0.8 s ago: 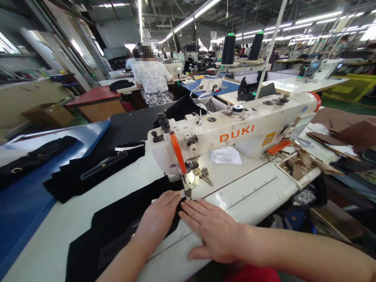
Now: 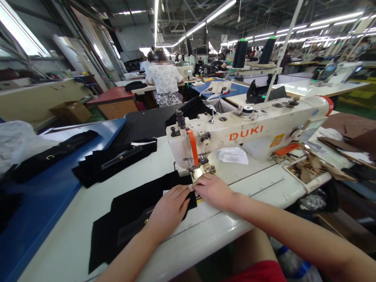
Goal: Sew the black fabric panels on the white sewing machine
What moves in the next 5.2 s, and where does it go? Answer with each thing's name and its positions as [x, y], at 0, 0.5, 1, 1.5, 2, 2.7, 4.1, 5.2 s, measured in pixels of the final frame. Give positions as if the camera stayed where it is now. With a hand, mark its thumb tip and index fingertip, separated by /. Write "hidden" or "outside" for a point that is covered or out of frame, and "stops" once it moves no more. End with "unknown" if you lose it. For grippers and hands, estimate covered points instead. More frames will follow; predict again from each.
black fabric panel with zipper: [140, 219] [143, 209] [144, 212] [144, 212] [145, 209] [141, 213] [144, 203] [145, 205]
white label strip: [181, 189] [183, 181] [183, 185] [183, 185] [183, 181] [181, 186] [181, 178] [181, 178]
left hand: [188, 199]/[192, 191] [190, 188]/[193, 181] [191, 196]/[195, 187] [192, 195]/[196, 186] [191, 190]/[194, 181] [190, 197]/[193, 187] [192, 187]/[194, 178] [191, 187]/[195, 178]
right hand: [196, 192]/[195, 191] [197, 182]/[197, 183] [196, 184]/[196, 184] [198, 181]/[196, 181] [198, 178]/[198, 179] [196, 186]/[195, 187] [197, 181]/[197, 183] [198, 183]/[197, 184]

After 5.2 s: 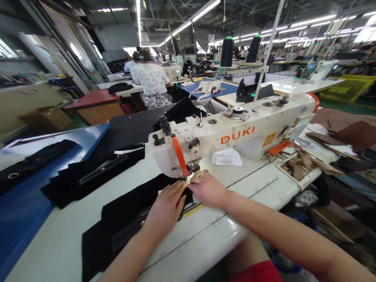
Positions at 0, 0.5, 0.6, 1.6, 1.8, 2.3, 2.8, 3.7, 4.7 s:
black fabric panel with zipper: [132, 222] [133, 223] [132, 222] [32, 213] [25, 173] [94, 175] stops
black fabric panel with zipper: hidden hidden hidden hidden hidden hidden hidden [107, 236] [126, 228]
white label strip: [173, 186] [173, 185] [173, 184] [104, 147] [88, 139] [123, 151] stops
left hand: [184, 196]/[188, 185] [183, 194]/[186, 183] [184, 191]/[185, 182] [23, 214]/[40, 188] [79, 167]/[83, 155] outside unknown
right hand: [191, 190]/[191, 191] [192, 189]/[191, 191] [192, 190]/[192, 191] [193, 195]/[190, 199] [194, 194]/[191, 199] [194, 198]/[190, 198] [194, 196]/[190, 198] [228, 164]/[224, 164] [228, 160]/[224, 161]

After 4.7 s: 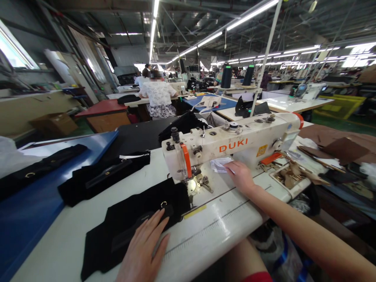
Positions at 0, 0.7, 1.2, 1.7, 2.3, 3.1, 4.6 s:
black fabric panel with zipper: [135, 223] [135, 226] [133, 231] [133, 230] [134, 229] [139, 226] [142, 217]
white label strip: [222, 164] [177, 196] [179, 202] [178, 197] [178, 197] [180, 195] [176, 192]
left hand: [167, 237]/[169, 217] [170, 199]/[176, 196] [176, 208]/[184, 206] [178, 202]/[184, 201] [180, 202]/[184, 202] [185, 195]/[186, 185] [185, 200]/[189, 190]
right hand: [227, 168]/[223, 168] [192, 203]/[188, 202] [189, 226]/[183, 219] [189, 225]/[182, 219] [189, 203]/[188, 201] [192, 198]/[193, 200] [192, 194]/[191, 195]

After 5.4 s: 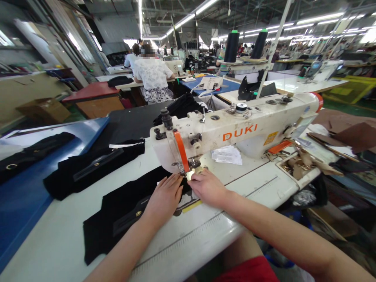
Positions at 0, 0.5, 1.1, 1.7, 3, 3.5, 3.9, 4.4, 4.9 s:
black fabric panel with zipper: [134, 211] [116, 240] [21, 163] [92, 168] stops
black fabric panel with zipper: hidden hidden hidden hidden [88, 267] [114, 234] [121, 229] [117, 239] [114, 243]
white label strip: [172, 181] [170, 195] [137, 172] [101, 148] hidden hidden hidden hidden hidden
white label strip: hidden hidden hidden hidden hidden hidden hidden [218, 160] [213, 171]
left hand: [181, 187]/[184, 178] [170, 213]/[171, 190] [33, 156]/[40, 138] outside [149, 239]/[162, 223] [170, 227]/[177, 220] [171, 226]/[180, 219] [169, 223]/[172, 209] [180, 220]/[185, 206]
right hand: [191, 187]/[192, 188] [192, 191]/[191, 193] [192, 192]/[187, 195] [192, 198]/[189, 200] [191, 192]/[190, 197] [229, 161]/[227, 162] [228, 158]/[227, 162] [217, 169]/[215, 169] [214, 177]/[208, 177]

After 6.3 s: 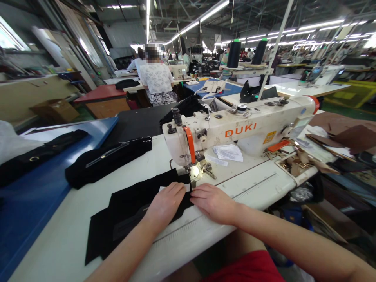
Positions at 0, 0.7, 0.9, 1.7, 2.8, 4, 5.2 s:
black fabric panel with zipper: [135, 214] [136, 213] [136, 213] [136, 215] [141, 216] [142, 206] [135, 210]
white label strip: [177, 188] [179, 187] [179, 187] [177, 188] [179, 185] [181, 177] [180, 176]
left hand: [180, 193]/[186, 193] [182, 193]/[189, 190] [181, 193]/[189, 189] [186, 200]/[190, 187] [190, 197]/[191, 184] [189, 188]/[190, 177] [184, 189]/[186, 177]
right hand: [194, 205]/[190, 204] [195, 205]/[190, 204] [194, 204]/[190, 204] [193, 190]/[194, 190] [193, 181]/[193, 180] [194, 179]/[194, 181] [196, 181]/[196, 183]

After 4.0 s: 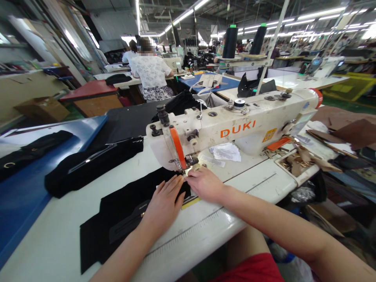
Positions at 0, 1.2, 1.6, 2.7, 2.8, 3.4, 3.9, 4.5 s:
black fabric panel with zipper: [130, 215] [122, 220] [93, 252] [94, 168] stops
white label strip: [174, 181] [173, 179] [142, 209] [110, 145] stops
left hand: [183, 193]/[185, 180] [177, 194]/[180, 180] [122, 256]/[132, 224] outside outside outside outside unknown
right hand: [188, 183]/[189, 184] [190, 184]/[190, 187] [190, 189]/[189, 192] [191, 192]/[186, 193] stops

